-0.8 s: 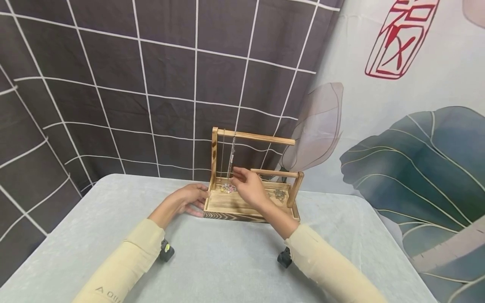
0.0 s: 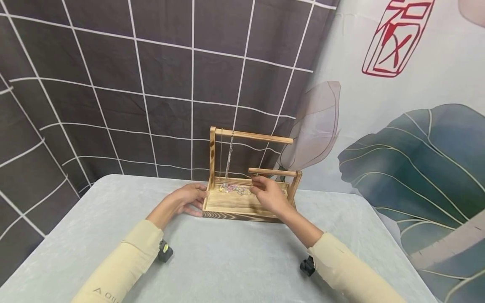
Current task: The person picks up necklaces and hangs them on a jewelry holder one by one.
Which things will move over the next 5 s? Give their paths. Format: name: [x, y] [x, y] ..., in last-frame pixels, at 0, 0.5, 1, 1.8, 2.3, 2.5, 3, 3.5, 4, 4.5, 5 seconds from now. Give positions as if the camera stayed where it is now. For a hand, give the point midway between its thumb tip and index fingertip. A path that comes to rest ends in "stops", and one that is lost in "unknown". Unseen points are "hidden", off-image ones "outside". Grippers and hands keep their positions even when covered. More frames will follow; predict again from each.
thin fine-chain necklace: hidden hidden [256, 200] [237, 205] [243, 204] [244, 204] stops
right hand: [254, 184] [260, 193] [255, 201] [241, 204] [254, 200] [254, 200] [260, 205] [253, 206] [255, 208] [258, 202] [258, 205]

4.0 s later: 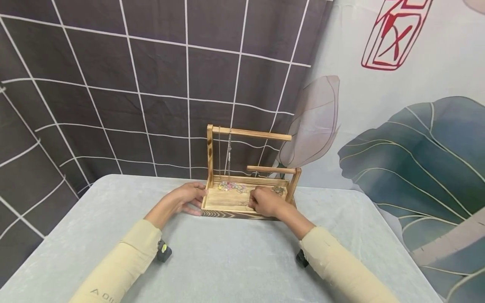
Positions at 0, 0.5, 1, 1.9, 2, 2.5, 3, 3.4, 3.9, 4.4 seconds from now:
thin fine-chain necklace: [244, 204] [247, 203] [247, 203] [252, 200] [254, 199] [255, 198] [258, 199] [258, 195] [261, 188] [268, 179]
right hand: [255, 206] [258, 200] [258, 203] [258, 193] [261, 192] [263, 191] [260, 191] [262, 178] [265, 165] [270, 157]

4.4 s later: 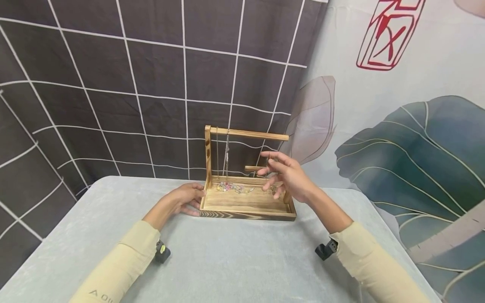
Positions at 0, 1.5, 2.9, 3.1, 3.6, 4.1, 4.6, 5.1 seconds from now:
thin fine-chain necklace: [266, 179] [283, 162] [296, 127] [291, 132] [280, 147] [267, 153] [256, 155] [244, 157]
right hand: [268, 157] [287, 128] [302, 92] [297, 98] [285, 116] [270, 126] [257, 130] [243, 136]

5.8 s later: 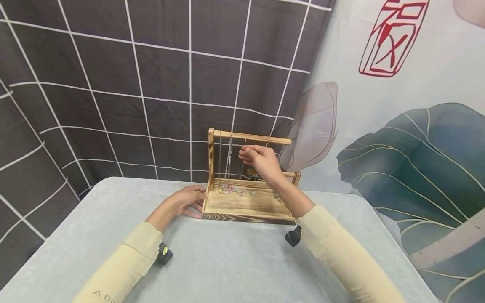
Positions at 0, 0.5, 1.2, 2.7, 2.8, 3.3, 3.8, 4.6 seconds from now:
bronze pendant necklace: [277, 196] hidden hidden [271, 198] [270, 198] [264, 201] [254, 208] [256, 205]
right hand: [247, 148] [254, 151] [248, 180] [264, 206] [263, 206] [250, 209] [256, 205] [268, 207]

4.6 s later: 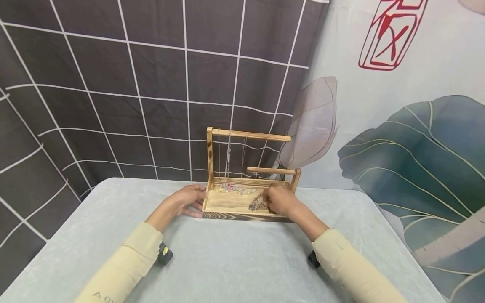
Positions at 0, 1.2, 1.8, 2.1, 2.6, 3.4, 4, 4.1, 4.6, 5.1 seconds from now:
bronze pendant necklace: [257, 203] [257, 203] [256, 202] [256, 202] [256, 201] [261, 196] [263, 185] [264, 183] [274, 171] [289, 154]
right hand: [269, 205] [266, 202] [266, 194] [265, 194] [267, 192] [269, 173] [269, 156] [270, 152] [279, 134] [294, 116]

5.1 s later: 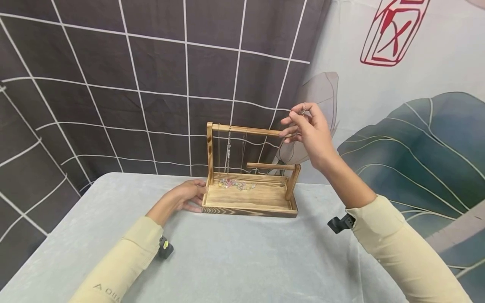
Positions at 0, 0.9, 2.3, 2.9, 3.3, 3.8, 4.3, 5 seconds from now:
bronze pendant necklace: [289, 150] [303, 134] [285, 143] [275, 149] [264, 153] [257, 159] [254, 162] [253, 162]
right hand: [295, 111] [318, 84] [291, 102] [278, 114] [268, 120] [257, 129] [252, 138] [255, 143]

